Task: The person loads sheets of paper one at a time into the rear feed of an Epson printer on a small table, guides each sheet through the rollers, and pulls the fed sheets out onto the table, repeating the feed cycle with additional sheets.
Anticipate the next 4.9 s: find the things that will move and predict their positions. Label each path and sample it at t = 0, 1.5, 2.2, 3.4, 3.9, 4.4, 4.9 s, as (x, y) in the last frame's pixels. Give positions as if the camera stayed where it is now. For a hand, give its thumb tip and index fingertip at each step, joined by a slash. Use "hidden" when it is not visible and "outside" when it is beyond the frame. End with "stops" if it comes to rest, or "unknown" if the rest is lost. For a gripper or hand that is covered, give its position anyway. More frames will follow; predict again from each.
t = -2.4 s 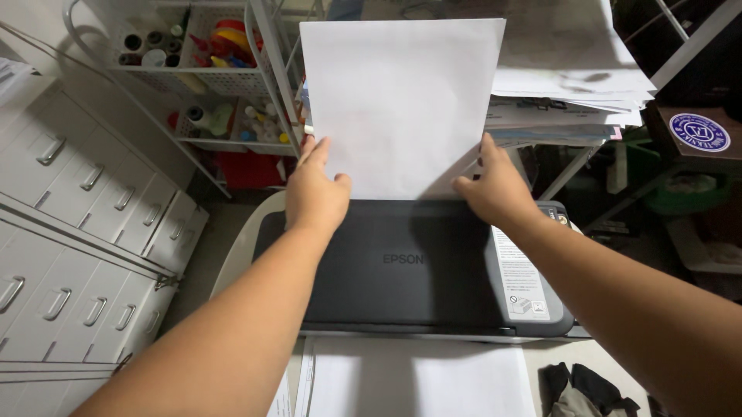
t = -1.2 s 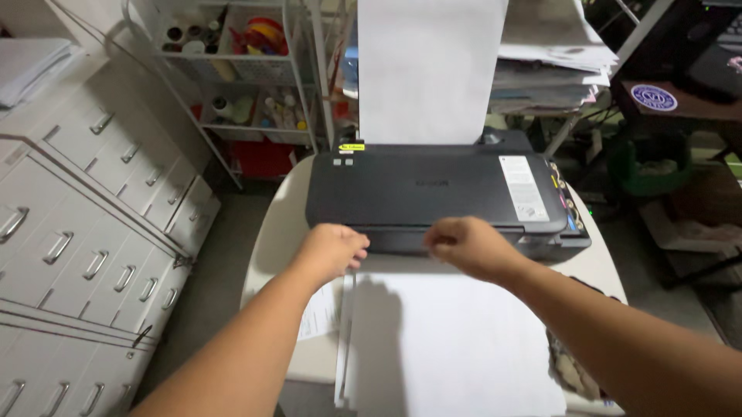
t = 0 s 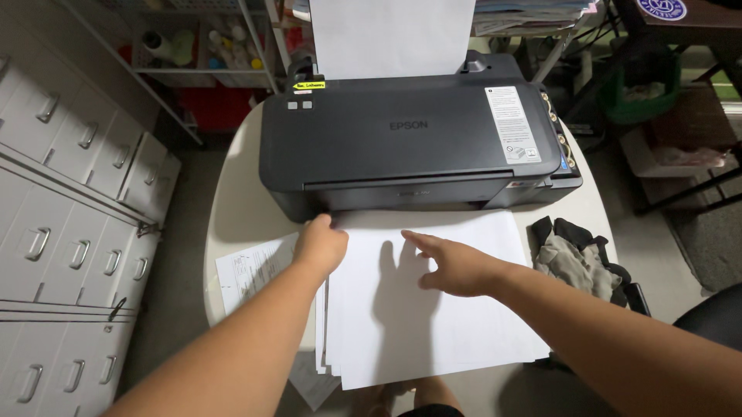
white paper sheet: (435, 301) (396, 228) (399, 192) outside outside (401, 5) outside
left hand: (338, 233)/(327, 218) (317, 166)/(318, 157) (381, 145)/(393, 120) outside (313, 48)/(302, 43) (317, 105)/(309, 92) (307, 32)/(296, 37)
right hand: (422, 285)/(405, 229) (448, 189)/(452, 176) (469, 122)/(462, 103) (515, 19)/(506, 4) (496, 67)/(486, 59) (479, 105)/(474, 107) (477, 29)/(476, 37)

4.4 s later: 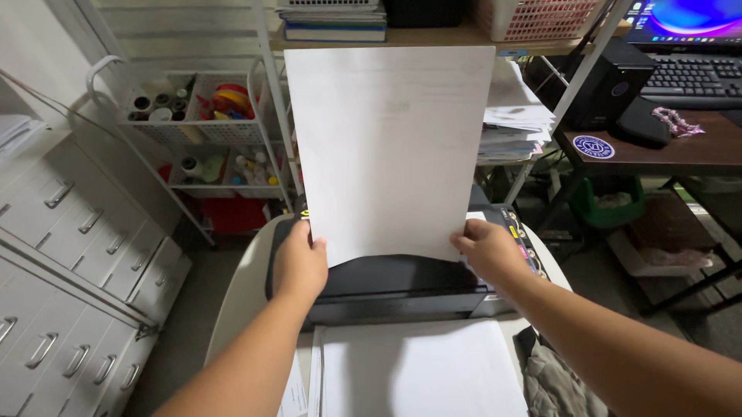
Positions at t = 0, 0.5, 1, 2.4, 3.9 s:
white paper sheet: (390, 155) (379, 103) (368, 77) (374, 114) (375, 130)
left hand: (321, 239)/(315, 228) (316, 186)/(308, 188) (304, 120)/(300, 123) (311, 153)/(310, 157) (333, 183)/(303, 161)
right hand: (451, 237)/(448, 236) (444, 181)/(445, 185) (430, 115)/(431, 119) (429, 151)/(433, 152) (422, 193)/(436, 157)

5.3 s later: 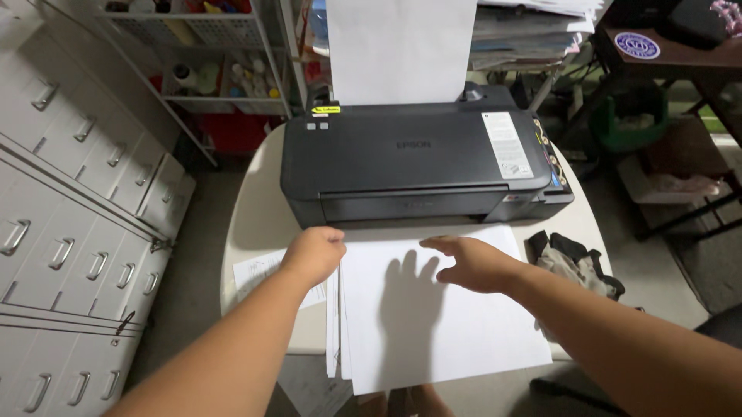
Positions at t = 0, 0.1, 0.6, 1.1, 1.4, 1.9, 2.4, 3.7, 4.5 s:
white paper sheet: (441, 310) (441, 310) (443, 319) (437, 314) (431, 306) (432, 301) (432, 307) (395, 221) (413, 67)
left hand: (339, 248)/(339, 237) (347, 253)/(342, 238) (362, 281)/(351, 250) (361, 265)/(355, 258) (355, 236)/(350, 230) (377, 230)/(380, 227) (373, 225)/(377, 225) (351, 153)/(351, 149) (340, 122)/(289, 78)
right hand: (442, 278)/(423, 240) (445, 289)/(422, 241) (453, 313)/(430, 252) (454, 301)/(438, 249) (420, 264)/(424, 248) (384, 227)/(386, 229) (378, 228)/(389, 227) (425, 179)/(431, 165) (498, 91)/(486, 85)

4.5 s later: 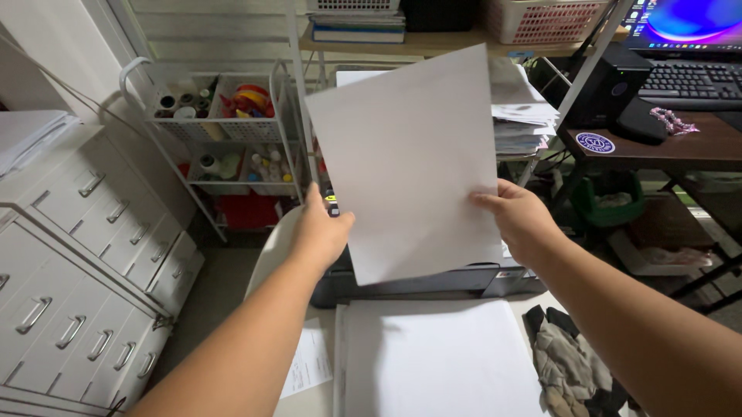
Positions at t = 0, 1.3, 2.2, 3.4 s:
white paper sheet: (408, 168) (415, 142) (392, 92) (390, 123)
left hand: (349, 217)/(310, 183) (354, 177)/(345, 179) (334, 116)/(331, 111) (346, 166)/(338, 151)
right hand: (474, 194)/(465, 189) (470, 183)/(467, 188) (450, 111)/(450, 113) (443, 156)/(446, 156)

